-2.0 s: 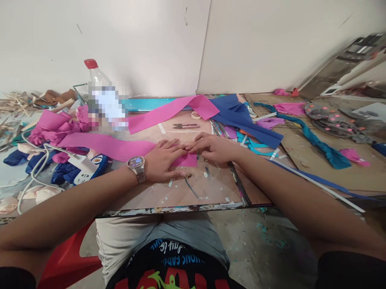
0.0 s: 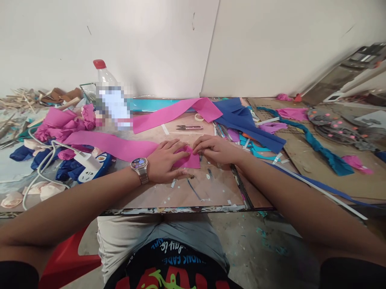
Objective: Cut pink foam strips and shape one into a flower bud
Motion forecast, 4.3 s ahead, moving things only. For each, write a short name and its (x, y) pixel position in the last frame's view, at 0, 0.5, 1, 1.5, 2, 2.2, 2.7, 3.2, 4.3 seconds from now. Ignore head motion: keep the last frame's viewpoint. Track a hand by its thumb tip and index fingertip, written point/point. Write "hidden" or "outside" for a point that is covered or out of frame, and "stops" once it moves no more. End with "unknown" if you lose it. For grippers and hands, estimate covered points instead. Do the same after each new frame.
left hand: (189, 176)/(192, 155) (188, 174)/(192, 154) (188, 173)/(192, 154) (188, 173)/(191, 154) (187, 169)/(188, 159) (187, 168)/(187, 159) (185, 166)/(188, 157) stops

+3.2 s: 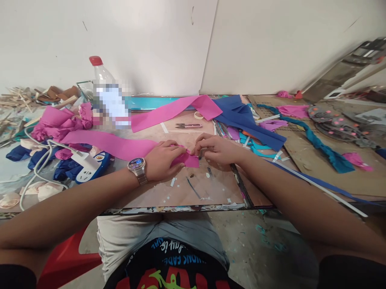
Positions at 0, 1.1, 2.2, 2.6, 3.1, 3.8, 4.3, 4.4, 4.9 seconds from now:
left hand: (184, 166)/(188, 152) (184, 165)/(189, 150) (183, 165)/(189, 150) (184, 164)/(190, 151) (184, 164)/(191, 151) (184, 164)/(187, 140) (183, 164)/(191, 155) stops
right hand: (207, 153)/(196, 157) (207, 153)/(193, 157) (206, 154)/(193, 157) (206, 153)/(195, 158) (209, 154)/(204, 163) (208, 155)/(205, 164) (208, 154)/(200, 161) (207, 153)/(197, 158) (204, 154)/(195, 156)

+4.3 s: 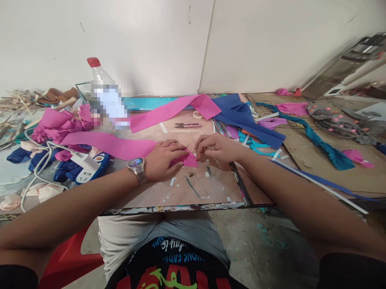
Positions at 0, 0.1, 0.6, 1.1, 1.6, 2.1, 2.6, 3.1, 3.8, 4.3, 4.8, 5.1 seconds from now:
long pink foam strip: (123, 149) (123, 148) (123, 148) (123, 148) (123, 148) (123, 148) (111, 143) (107, 143) (114, 145) stops
left hand: (182, 164)/(190, 154) (182, 164)/(190, 154) (182, 164)/(190, 154) (182, 164)/(189, 152) (182, 150)/(183, 152) (182, 150)/(182, 153) (179, 137)/(179, 140) (170, 140)/(170, 145) (170, 147)/(171, 151) (172, 152)/(170, 156) (169, 146)/(167, 153) (167, 147)/(167, 153)
right hand: (207, 153)/(200, 160) (207, 152)/(196, 157) (204, 153)/(194, 156) (197, 154)/(193, 158) (195, 158)/(190, 161) (194, 155)/(189, 156) (189, 144)/(194, 149) (174, 144)/(175, 149) (176, 148)/(178, 153) (175, 149)/(176, 152) (176, 151)/(173, 145) (175, 151)/(172, 146)

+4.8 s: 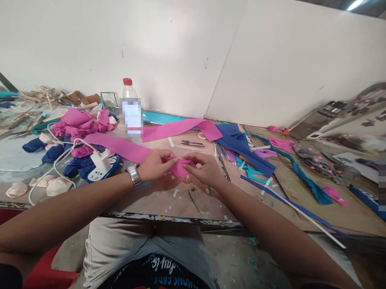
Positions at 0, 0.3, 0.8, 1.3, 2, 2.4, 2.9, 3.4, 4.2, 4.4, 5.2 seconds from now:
left hand: (178, 160)/(175, 166) (177, 160)/(174, 166) (180, 163)/(180, 165) (180, 163)/(181, 165) (182, 161)/(182, 164) (182, 162)/(182, 164) (182, 163)/(182, 165) stops
right hand: (183, 165)/(181, 159) (183, 165)/(181, 160) (184, 165)/(181, 163) (184, 164)/(181, 163) (184, 162)/(184, 163) (184, 163)/(184, 165) (184, 165)/(184, 166) (184, 164)/(186, 168) (183, 163)/(184, 167) stops

